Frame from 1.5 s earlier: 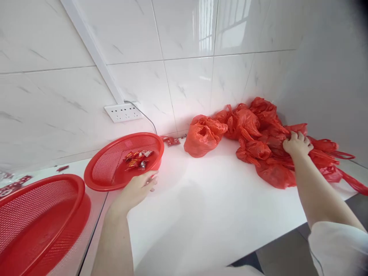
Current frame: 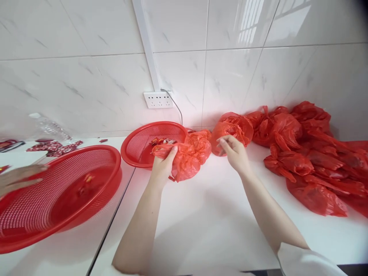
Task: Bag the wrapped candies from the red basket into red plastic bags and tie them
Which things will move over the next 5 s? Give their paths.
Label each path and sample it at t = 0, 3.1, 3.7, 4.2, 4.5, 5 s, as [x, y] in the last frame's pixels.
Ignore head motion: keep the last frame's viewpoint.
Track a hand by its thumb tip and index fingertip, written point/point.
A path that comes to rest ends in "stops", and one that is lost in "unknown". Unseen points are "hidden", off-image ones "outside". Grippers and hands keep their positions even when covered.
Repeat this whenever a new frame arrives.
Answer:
red plastic bag: [185, 156] [195, 188] [193, 192] stops
red plastic basket: [154, 143] [154, 143] [154, 143] [162, 139] [167, 136] [175, 138]
dark wrapped candy: hidden hidden hidden hidden [183, 158] [181, 168]
dark red wrapped candy: hidden hidden hidden hidden [175, 142] [174, 154]
white and red candy packet: hidden hidden hidden hidden [186, 134] [192, 143]
red and gold candy packet: hidden hidden hidden hidden [174, 153] [182, 156]
left hand: [178, 146]/[176, 145] [181, 199]/[189, 191] [181, 197]/[183, 179] unknown
right hand: [219, 141]/[218, 145] [210, 183]/[207, 184] [206, 195]/[196, 181] [186, 169]/[181, 167] [192, 163]/[185, 155] [188, 181]/[182, 168]

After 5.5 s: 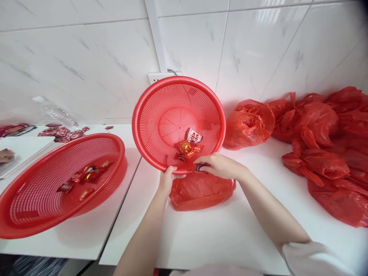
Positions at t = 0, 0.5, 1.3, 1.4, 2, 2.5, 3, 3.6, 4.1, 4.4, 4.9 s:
red plastic basket: [179, 125] [196, 124] [172, 122] [176, 123] [190, 128] [192, 129] [190, 129] [183, 129] [178, 127] [177, 127] [184, 127]
dark wrapped candy: [201, 166] [200, 193] stops
dark red wrapped candy: [181, 156] [190, 158] [200, 174] [201, 182] [201, 182] [201, 182] [201, 182] hidden hidden hidden hidden
white and red candy packet: [194, 136] [210, 139] [197, 145] [199, 146] [209, 145] [217, 148] [214, 152] [209, 177] [202, 182] stops
red and gold candy packet: [185, 148] [197, 148] [183, 145] [186, 145] [193, 151] [194, 151] [193, 150] [187, 149] [186, 148] [186, 147] [190, 149]
small red wrapped candy: hidden hidden hidden hidden [200, 157] [201, 161] [199, 161] [195, 159] [196, 161] [206, 168] [218, 192]
small red wrapped candy: hidden hidden hidden hidden hidden [208, 153] [205, 152] [201, 151] [200, 148] [200, 147] [204, 151]
left hand: [177, 166]/[178, 161] [185, 172]/[185, 164] [175, 167]/[178, 161] [176, 168]/[177, 162] [181, 170]/[181, 164] [181, 170]/[180, 164] [180, 169]/[179, 163] [178, 167]/[177, 161] [175, 166]/[176, 160] [175, 166]/[176, 161] [178, 168]/[178, 162]
right hand: [203, 168]/[193, 169] [191, 168]/[186, 157] [202, 177]/[199, 178] [199, 169]/[196, 170] [209, 137]/[205, 141] [214, 131]/[213, 143] [212, 135]/[213, 148] [195, 167]/[206, 174] [200, 171]/[190, 167] [202, 173]/[194, 174] [196, 168]/[194, 167]

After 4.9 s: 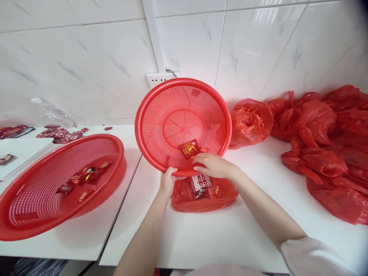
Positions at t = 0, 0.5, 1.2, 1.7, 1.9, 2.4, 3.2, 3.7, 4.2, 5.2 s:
red plastic basket: [183, 127] [192, 130] [183, 125] [181, 129] [182, 129] [189, 132] [182, 127] [170, 122] [221, 71] outside
red plastic basket: [63, 185] [63, 185] [63, 185] [63, 185] [63, 185] [63, 185] [63, 185] [63, 185] [55, 189] hidden
red and gold candy packet: [189, 149] [194, 151] [188, 148] [184, 155] [184, 154] [191, 168] [201, 157] [209, 181] stops
small red wrapped candy: [204, 150] [209, 154] [203, 149] [207, 190] stops
left hand: [177, 168]/[177, 162] [181, 169]/[181, 163] [177, 168]/[177, 162] [173, 167]/[174, 162] [174, 167]/[173, 161] [180, 168]/[181, 163] [175, 167]/[175, 161] [166, 163]/[167, 159] [100, 188]/[105, 188] unknown
right hand: [195, 168]/[193, 167] [196, 166]/[190, 165] [201, 164]/[199, 167] [201, 169]/[195, 170] [205, 165]/[198, 171] [192, 182]/[185, 164] [201, 157]/[209, 163] [208, 148]/[209, 154] [257, 121]/[247, 121] [125, 192]/[117, 203]

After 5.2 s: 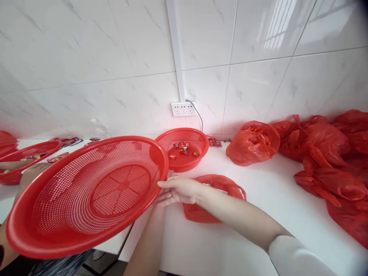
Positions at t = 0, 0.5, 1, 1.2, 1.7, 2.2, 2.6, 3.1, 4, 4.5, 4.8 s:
red plastic bag: [216, 198] [216, 198] [213, 197] [212, 197] [226, 178] [220, 172] [225, 176] [220, 168] stops
red plastic basket: [92, 195] [102, 190] [107, 176] stops
right hand: [157, 184]/[151, 191] [130, 194]/[130, 200] [195, 200]/[189, 191] [237, 193]/[234, 176] [275, 141]/[275, 136] [225, 167]/[215, 152] [236, 161]/[223, 155] [256, 147]/[262, 129] [226, 148]/[224, 149] [235, 148]/[235, 146] [230, 148]/[227, 145]

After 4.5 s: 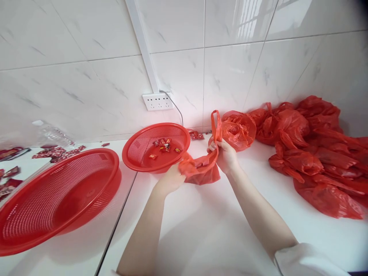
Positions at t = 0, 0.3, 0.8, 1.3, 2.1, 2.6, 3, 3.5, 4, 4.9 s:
red plastic bag: [201, 167] [200, 168] [193, 176] [194, 184] [190, 184] [199, 189] [194, 181] [210, 180] [194, 160] [199, 187]
left hand: [189, 169]/[186, 158] [192, 162]/[192, 158] [185, 153]/[184, 154] [201, 173]/[198, 166] [185, 152]/[194, 152] [200, 178]/[202, 172] [191, 164]/[192, 166] [190, 158]/[189, 172] [169, 150]/[176, 156] [186, 166]/[184, 173]
right hand: [215, 143]/[215, 141] [209, 144]/[207, 141] [197, 152]/[198, 150] [196, 163]/[194, 168] [210, 164]/[207, 171] [204, 171]/[191, 150] [200, 164]/[196, 167] [210, 148]/[210, 149] [225, 149]/[220, 148] [211, 190]/[202, 187]

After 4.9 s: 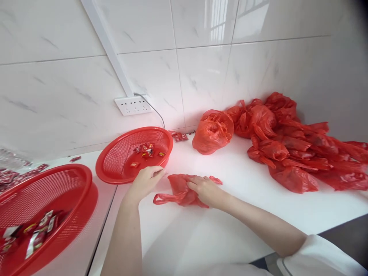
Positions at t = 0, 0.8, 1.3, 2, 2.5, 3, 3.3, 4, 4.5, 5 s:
red plastic basket: [135, 155] [135, 155] [135, 155] [135, 155] [135, 155] [135, 155] [135, 155] [140, 161] [136, 161] [136, 161]
red plastic bag: hidden hidden hidden hidden hidden hidden hidden hidden [210, 125] [201, 126]
left hand: [168, 172]/[167, 179] [153, 205]/[154, 210] unknown

